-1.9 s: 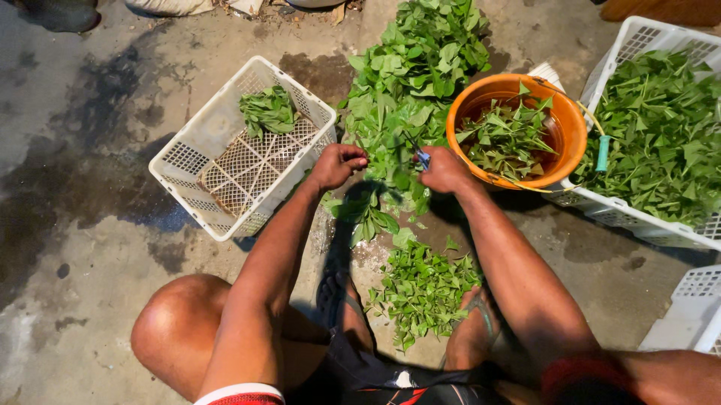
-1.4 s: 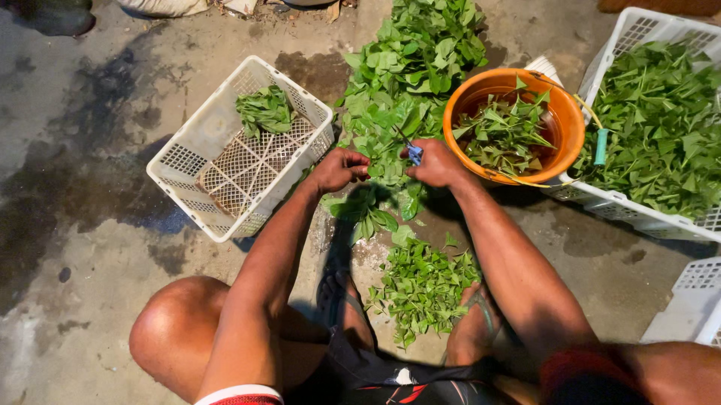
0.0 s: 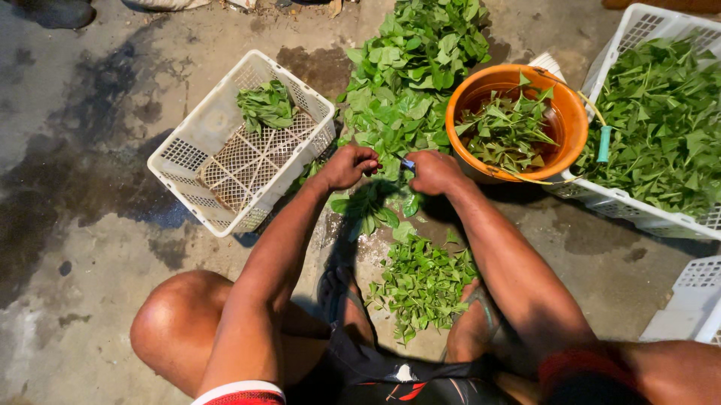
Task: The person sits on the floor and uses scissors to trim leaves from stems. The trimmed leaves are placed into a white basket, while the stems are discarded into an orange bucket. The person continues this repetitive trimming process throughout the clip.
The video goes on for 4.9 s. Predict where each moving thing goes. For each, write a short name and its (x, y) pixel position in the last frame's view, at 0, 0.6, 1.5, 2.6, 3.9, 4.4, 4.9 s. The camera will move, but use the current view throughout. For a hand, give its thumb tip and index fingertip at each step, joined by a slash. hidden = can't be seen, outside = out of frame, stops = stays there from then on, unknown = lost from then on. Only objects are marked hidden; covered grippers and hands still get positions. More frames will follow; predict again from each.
blue-handled scissors: (407, 164) (420, 146) (457, 137) (413, 173) (411, 155) (402, 160) (410, 155)
leafy green stem: (390, 169) (397, 167) (452, 127) hidden hidden hidden hidden
leafy green stem: hidden hidden (380, 219) (366, 223) (367, 120) (377, 126) (383, 141)
left hand: (376, 164)/(378, 165) (396, 169)/(396, 176) (363, 202)/(372, 189) (365, 201)/(364, 198) (334, 129)/(339, 134) (346, 136)/(349, 144) (352, 139)/(354, 146)
right hand: (416, 184)/(408, 167) (397, 157)/(401, 156) (437, 140)/(448, 127) (397, 182)/(399, 183) (404, 170)/(405, 156) (394, 175)/(396, 163) (414, 172)/(407, 147)

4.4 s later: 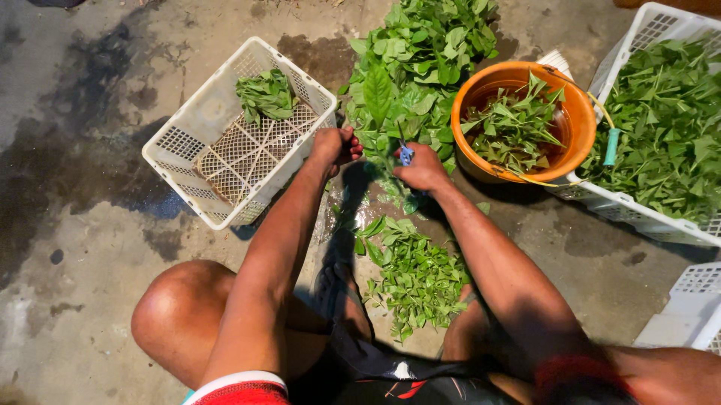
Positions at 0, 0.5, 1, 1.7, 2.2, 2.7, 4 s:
blue-handled scissors: (406, 154) (414, 150) (415, 159) (446, 133) (452, 131) (453, 131) (447, 134)
leafy green stem: (381, 118) (387, 134) (387, 143) (396, 148) (397, 152) (397, 152) (373, 139)
left hand: (349, 127)/(352, 136) (355, 131)/(356, 138) (358, 131)/(359, 138) (369, 139)/(369, 147) (373, 142)/(369, 153) (370, 136)/(368, 143) (345, 132)/(351, 130)
right hand: (397, 170)/(399, 157) (418, 168)/(411, 142) (416, 177)/(417, 162) (422, 131)/(429, 133) (430, 128)/(437, 128) (430, 125)/(436, 125) (427, 138)/(439, 123)

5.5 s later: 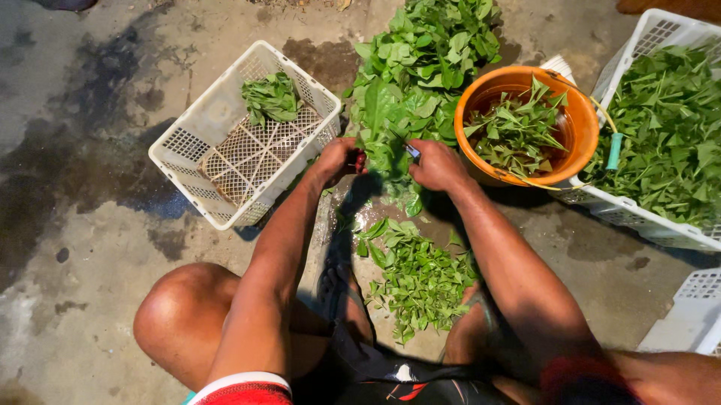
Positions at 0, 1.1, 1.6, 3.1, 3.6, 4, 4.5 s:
blue-handled scissors: (412, 152) (404, 165) (413, 158) (426, 152) (424, 145) (516, 108) (490, 117)
leafy green stem: (381, 149) (387, 161) (387, 158) (389, 167) (396, 165) (496, 108) hidden
left hand: (358, 146)/(360, 151) (373, 150)/(373, 155) (367, 147)/(367, 154) (366, 146)/(367, 155) (376, 160)/(377, 171) (332, 209)/(329, 205) (350, 229)/(353, 224)
right hand: (412, 168)/(409, 147) (403, 180)/(410, 164) (411, 174)/(412, 156) (409, 165)/(418, 140) (404, 150)/(410, 147) (493, 114)/(502, 113) (467, 131)/(489, 116)

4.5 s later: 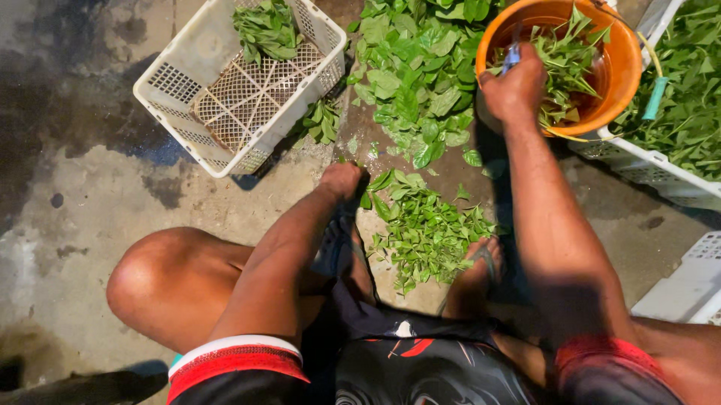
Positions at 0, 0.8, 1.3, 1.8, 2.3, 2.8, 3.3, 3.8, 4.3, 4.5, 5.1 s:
blue-handled scissors: (511, 56) (430, 117) (429, 109) (449, 96) (416, 123) (414, 124) (426, 118) (423, 121) (418, 129) (420, 123) (400, 129)
leafy green stem: (380, 194) (391, 128) (393, 119) (399, 110) (391, 93) (393, 102) (393, 111) (394, 126) (394, 129) (395, 129) (385, 106)
left hand: (350, 185)/(352, 180) (359, 151)/(362, 137) (369, 136)/(368, 130) (368, 128)/(364, 124) (359, 103)/(354, 97) (371, 114)/(366, 107) (368, 121)/(367, 114) (368, 132)/(368, 125) (373, 130)/(371, 122) (375, 129)/(372, 123) (369, 103)/(363, 98)
right hand: (483, 74)/(511, 55) (418, 134)/(425, 124) (410, 120)/(415, 116) (430, 98)/(430, 100) (409, 141)/(410, 128) (406, 143)/(411, 134) (434, 140)/(425, 114) (434, 140)/(426, 125) (425, 155)/(419, 130) (428, 146)/(424, 129) (386, 150)/(388, 137)

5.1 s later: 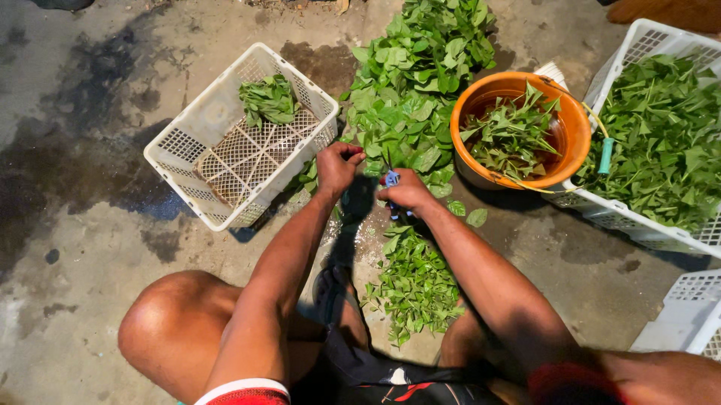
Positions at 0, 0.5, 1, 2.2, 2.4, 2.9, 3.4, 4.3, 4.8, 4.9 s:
blue-handled scissors: (391, 178) (402, 171) (401, 173) (451, 134) (528, 115) (499, 120) (451, 135) (407, 156) (412, 163) (402, 168)
leafy green stem: (377, 158) (383, 162) (386, 167) (433, 143) (505, 115) hidden hidden hidden hidden hidden
leafy green stem: hidden hidden hidden hidden hidden (401, 223) (349, 178) (381, 149) (379, 145) (378, 141)
left hand: (363, 155)/(358, 150) (369, 161)/(364, 156) (374, 169)/(371, 163) (400, 193)/(402, 181) (413, 222)/(416, 206) (395, 209)/(394, 205) (344, 181)/(344, 179) (354, 143)/(358, 142) (349, 129)/(351, 126) (347, 126)/(349, 122)
right hand: (379, 196)/(381, 184) (393, 190)/(397, 183) (400, 190)/(402, 184) (428, 140)/(432, 139) (502, 120)/(518, 119) (473, 125)/(493, 117) (433, 146)/(444, 138) (405, 173)/(407, 159) (403, 178)/(408, 164) (391, 184)/(396, 168)

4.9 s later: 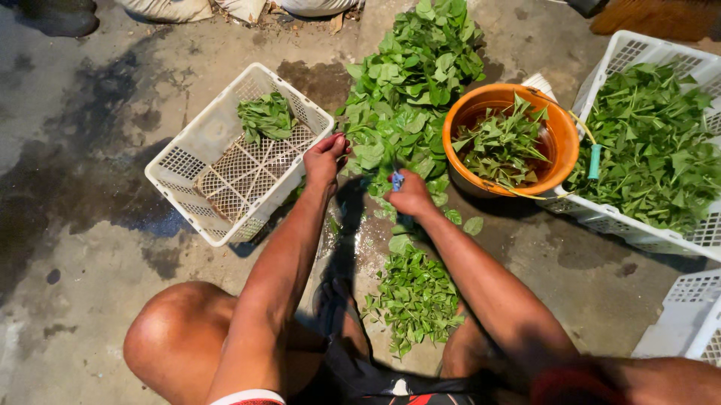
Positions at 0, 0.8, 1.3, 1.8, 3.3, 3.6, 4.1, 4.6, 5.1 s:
blue-handled scissors: (397, 179) (396, 165) (407, 164) (412, 162) (405, 168) (424, 149) (568, 113) (457, 128) (399, 177)
leafy green stem: (372, 153) (380, 156) (382, 155) (385, 160) (381, 161) (392, 167) (530, 117) hidden hidden
left hand: (342, 139)/(343, 135) (362, 149)/(363, 143) (358, 148)/(358, 144) (363, 153)/(364, 152) (367, 153)/(369, 150) (380, 165)/(382, 161) (324, 233)/(320, 226) (331, 232)/(331, 228) (343, 207)/(344, 202)
right hand: (386, 194)/(391, 179) (377, 177)/(383, 166) (397, 182)/(411, 168) (408, 176)/(413, 169) (386, 181)/(388, 176) (399, 149)/(405, 150) (532, 117)/(579, 106) (433, 140)/(455, 119) (389, 193)/(399, 173)

